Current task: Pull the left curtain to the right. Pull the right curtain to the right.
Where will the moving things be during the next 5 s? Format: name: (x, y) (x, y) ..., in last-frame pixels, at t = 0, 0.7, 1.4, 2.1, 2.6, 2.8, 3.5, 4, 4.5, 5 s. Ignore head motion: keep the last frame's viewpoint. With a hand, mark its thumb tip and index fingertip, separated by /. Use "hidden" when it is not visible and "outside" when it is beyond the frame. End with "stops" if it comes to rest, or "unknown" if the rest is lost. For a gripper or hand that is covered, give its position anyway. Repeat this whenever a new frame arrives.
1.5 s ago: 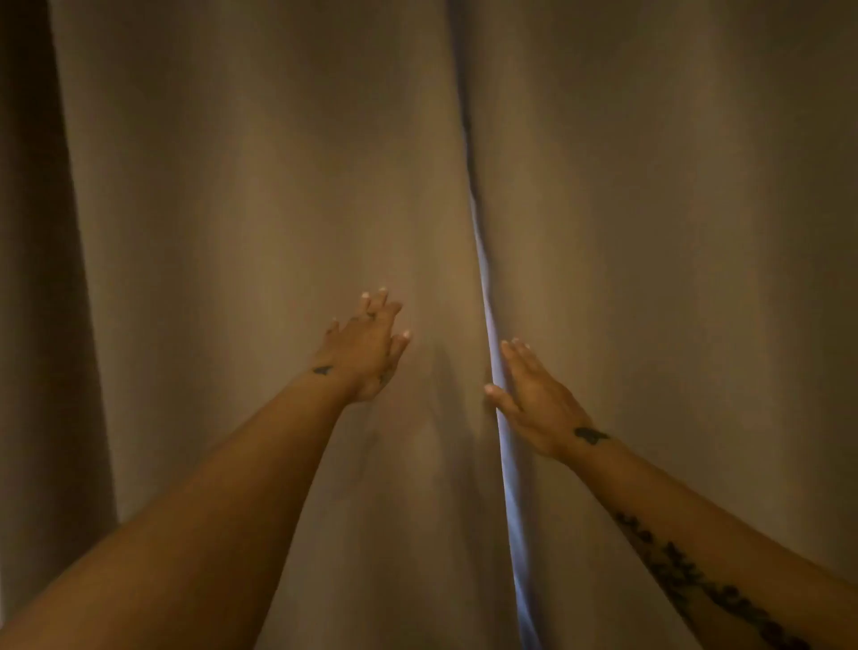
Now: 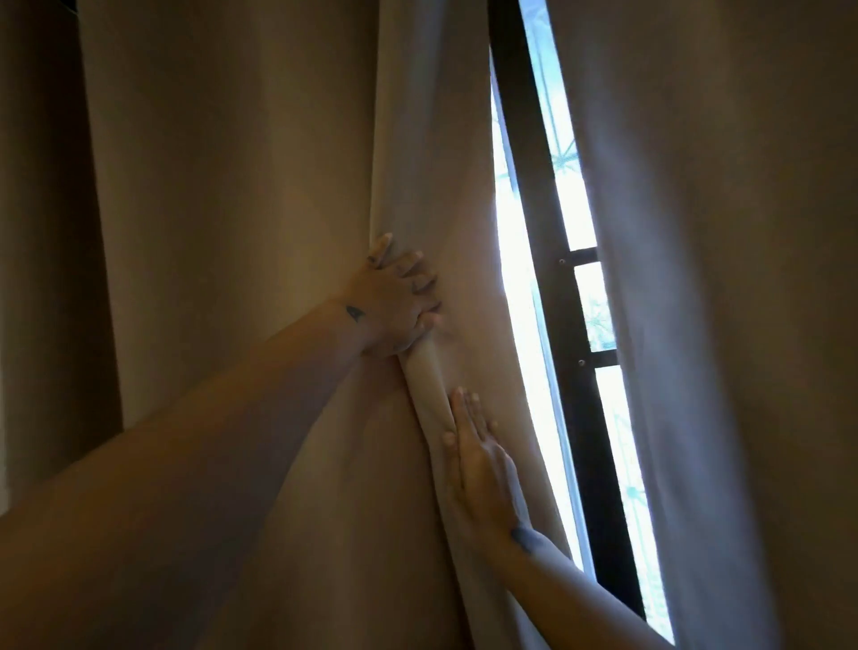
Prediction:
brown curtain panel: (288, 295) (143, 335) (54, 371) (52, 410) (95, 436) (126, 453) hidden hidden hidden hidden
brown curtain panel: (737, 308) (737, 308) (737, 308) (737, 308) (737, 308) (737, 308) (737, 308) (852, 422) outside outside
left hand: (442, 311)/(447, 292) (226, 346)/(243, 315) (53, 372)/(69, 342) (39, 388)/(53, 356) (67, 410)/(83, 372) (117, 430)/(129, 392) (439, 402)/(437, 367) (626, 454)/(599, 405) (739, 463)/(678, 403) (800, 471)/(736, 411)
right hand: (447, 413)/(453, 391) (229, 451)/(238, 415) (49, 462)/(60, 436) (48, 489)/(48, 460) (67, 524)/(105, 486) (162, 542)/(190, 496) (535, 380)/(548, 342) (665, 336)/(667, 271) (733, 323)/(730, 247) (726, 310)/(711, 247)

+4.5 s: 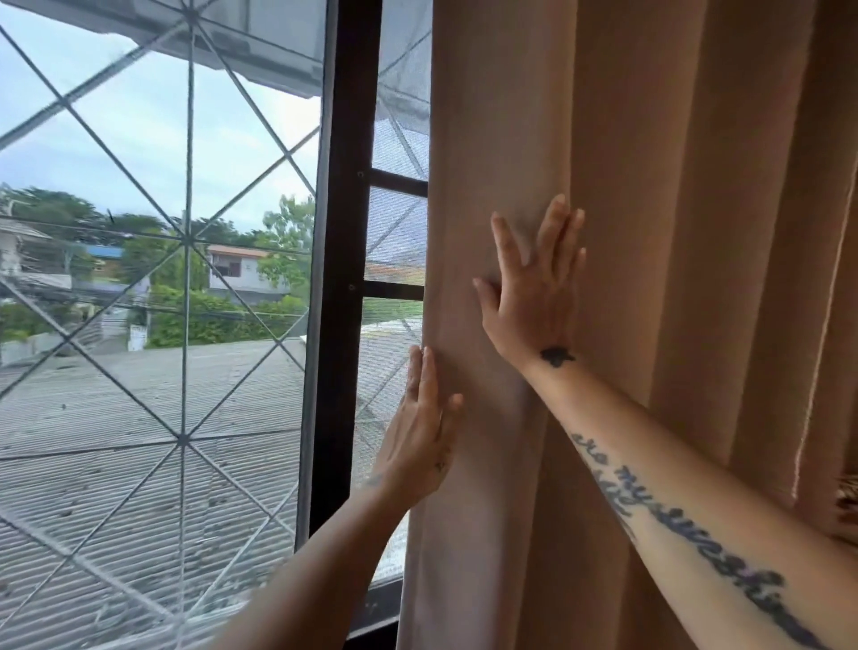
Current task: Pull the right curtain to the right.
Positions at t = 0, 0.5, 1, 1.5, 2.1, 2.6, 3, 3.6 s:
brown curtain panel: (630, 315) (646, 289) (665, 295) (698, 318) (718, 324) (736, 320) (732, 321) (761, 322)
left hand: (458, 390)/(426, 339) (491, 396)/(460, 352) (533, 415)/(496, 374) (643, 436)/(549, 379) (634, 407)/(592, 376) (679, 406)/(640, 379) (706, 405)/(668, 374) (740, 416)/(701, 377)
right hand: (482, 277)/(502, 212) (480, 266)/(487, 209) (498, 304)/(488, 256) (544, 306)/(535, 261) (589, 305)/(585, 258) (638, 312)/(644, 267) (669, 316)/(678, 278) (715, 327)/(718, 294)

